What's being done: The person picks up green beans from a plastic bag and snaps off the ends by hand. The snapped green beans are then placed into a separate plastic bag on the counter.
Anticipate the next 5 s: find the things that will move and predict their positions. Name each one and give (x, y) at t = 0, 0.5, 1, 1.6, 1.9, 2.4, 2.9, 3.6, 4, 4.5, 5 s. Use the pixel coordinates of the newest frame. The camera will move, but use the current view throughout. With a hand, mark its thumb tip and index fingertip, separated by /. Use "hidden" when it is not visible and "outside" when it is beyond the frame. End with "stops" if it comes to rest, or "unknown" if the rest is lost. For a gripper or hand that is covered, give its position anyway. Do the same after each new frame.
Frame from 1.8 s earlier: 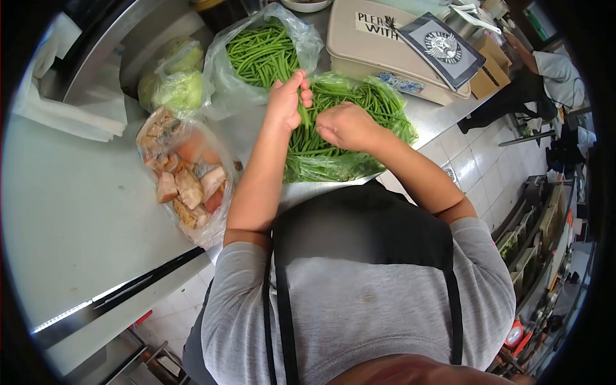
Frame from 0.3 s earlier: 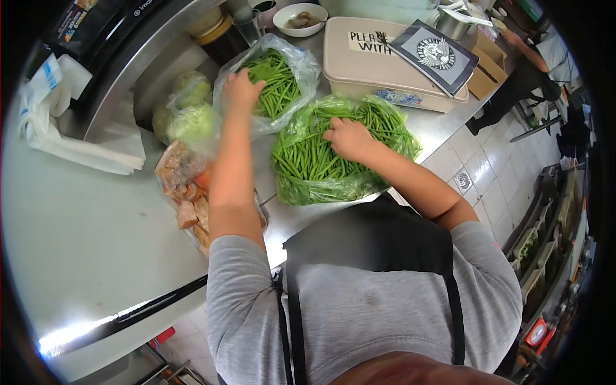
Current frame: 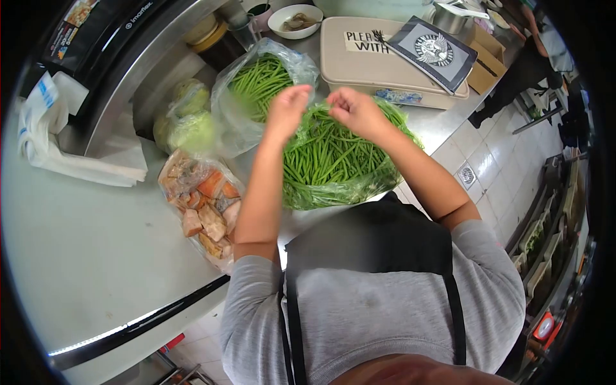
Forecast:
bunch of green beans: hidden (335, 112) (325, 112) (328, 119) (344, 145) (330, 134) (333, 130) (331, 126) (343, 129) (316, 133) (311, 117)
left hand: (305, 94)/(309, 88) (334, 114)/(340, 122) (323, 101)/(330, 109) (315, 100)/(324, 104) (352, 150)/(342, 146) (338, 137)/(330, 130) (342, 134)/(340, 132) (316, 109)/(317, 109) (352, 122)/(353, 124) (324, 119)/(326, 120) (315, 109)/(318, 109)
right hand: (332, 113)/(330, 107) (342, 102)/(347, 102) (385, 81)/(388, 91) (374, 99)/(370, 108) (365, 147)/(356, 138) (353, 139)/(354, 134) (359, 125)/(360, 128) (352, 145)/(351, 146) (371, 137)/(373, 135) (372, 123)/(370, 123) (356, 129)/(355, 128)

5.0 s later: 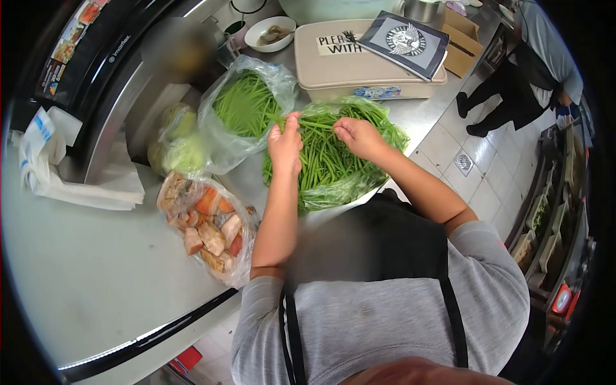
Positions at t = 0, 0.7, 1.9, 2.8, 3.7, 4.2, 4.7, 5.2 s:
bunch of green beans: (291, 125) (309, 127) (307, 121) (294, 119) (294, 122) (282, 123) (295, 119) (299, 116)
left hand: (293, 117)/(296, 116) (318, 124)/(317, 124) (311, 124)/(308, 122) (298, 108)/(301, 110) (296, 109)/(301, 109) (286, 111)/(291, 113) (308, 113)/(310, 119) (309, 112)/(313, 115)
right hand: (336, 130)/(336, 130) (322, 120)/(319, 112) (329, 109)/(327, 104) (326, 111)/(327, 119) (324, 128)/(324, 141) (342, 122)/(340, 118) (326, 102)/(327, 102) (321, 123)/(328, 123)

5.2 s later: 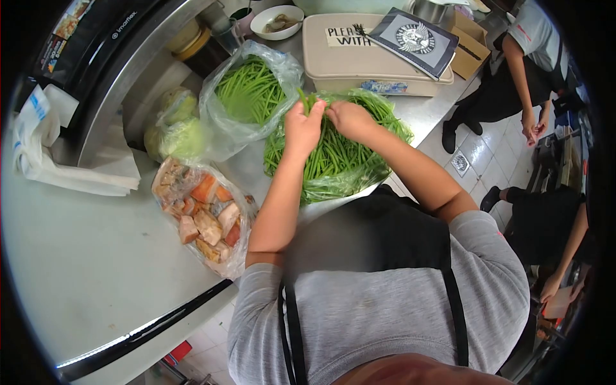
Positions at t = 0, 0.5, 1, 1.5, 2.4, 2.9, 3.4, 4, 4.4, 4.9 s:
bunch of green beans: (307, 104) (299, 119) (290, 116) (289, 124) (304, 119) (288, 124) (266, 132) (291, 126) (286, 121) (269, 135)
left hand: (318, 101)/(321, 103) (309, 121)/(299, 120) (304, 110)/(307, 114) (292, 102)/(297, 106) (313, 124)/(310, 119) (287, 101)/(293, 104) (255, 111)/(259, 112) (308, 130)/(305, 124) (301, 120)/(300, 119) (254, 108)/(258, 113)
right hand: (328, 113)/(335, 114) (316, 131)/(317, 126) (326, 93)/(324, 97) (318, 115)/(319, 122) (321, 114)/(326, 111) (314, 125)/(317, 127) (309, 133)/(308, 130) (317, 122)/(320, 115) (314, 120)/(314, 120) (330, 102)/(329, 99)

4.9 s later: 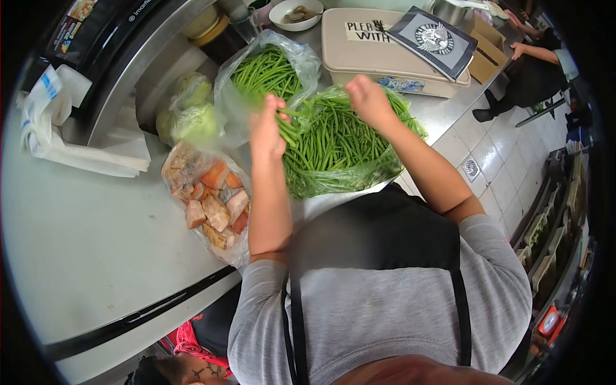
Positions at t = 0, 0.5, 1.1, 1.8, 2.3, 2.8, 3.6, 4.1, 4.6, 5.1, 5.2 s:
bunch of green beans: (284, 123) (292, 117) (302, 107) (298, 103) (306, 106) (307, 107) (322, 112) (308, 111) (294, 105) (298, 93) (296, 92)
left hand: (271, 96)/(275, 101) (307, 109)/(306, 108) (316, 101)/(318, 100) (314, 101)/(312, 103) (322, 103)/(321, 102) (321, 105)/(320, 101) (333, 116)/(330, 115) (310, 91)/(313, 89) (311, 104)/(309, 106) (314, 86)/(313, 90) (309, 79)/(308, 83)
right hand: (347, 95)/(346, 92) (325, 120)/(324, 117) (336, 102)/(335, 102) (337, 123)/(331, 122) (343, 129)/(335, 124) (346, 121)/(341, 119) (353, 110)/(355, 108) (343, 116)/(345, 122) (337, 120)/(335, 117) (337, 103)/(340, 105) (332, 107)/(337, 114)

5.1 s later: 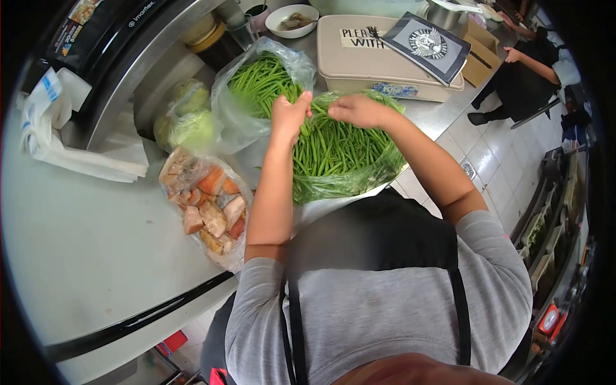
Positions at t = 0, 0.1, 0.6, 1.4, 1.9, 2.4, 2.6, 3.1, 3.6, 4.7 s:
bunch of green beans: (294, 100) (291, 99) (286, 113) (295, 104) (310, 117) (291, 113) (304, 117) (303, 117) (313, 114) (315, 117)
left hand: (309, 93)/(308, 96) (304, 86)/(303, 90) (302, 106)/(301, 110) (296, 74)/(298, 74) (323, 101)/(324, 102) (306, 112)/(303, 115) (323, 117)/(320, 118) (318, 118)/(315, 114) (330, 112)/(329, 109) (313, 96)/(318, 95)
right hand: (332, 110)/(335, 111) (327, 113)/(332, 120) (332, 143)/(330, 140) (330, 103)/(331, 113) (337, 90)/(333, 99) (331, 134)/(334, 131) (331, 111)/(332, 112) (343, 144)/(337, 146) (334, 99)/(336, 100) (362, 78)/(357, 81)

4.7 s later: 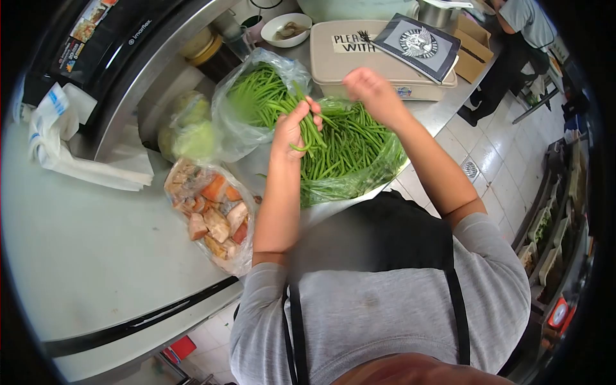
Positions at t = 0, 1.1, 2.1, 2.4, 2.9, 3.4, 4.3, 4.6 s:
bunch of green beans: (307, 123) (330, 105) (296, 103) (307, 108) (330, 92) (316, 99) (256, 84) hidden
left hand: (304, 103)/(309, 102) (338, 109)/(333, 103) (285, 80)/(289, 82) (302, 87)/(304, 88) (346, 94)/(341, 90) (322, 79)/(324, 82) (260, 74)/(248, 68) (258, 89)/(240, 80)
right hand: (349, 82)/(345, 85) (348, 92)/(351, 92) (354, 79)/(364, 84) (372, 100)/(379, 96) (345, 77)/(345, 70) (352, 51)/(349, 57) (376, 116)/(377, 114) (368, 124)/(378, 108)

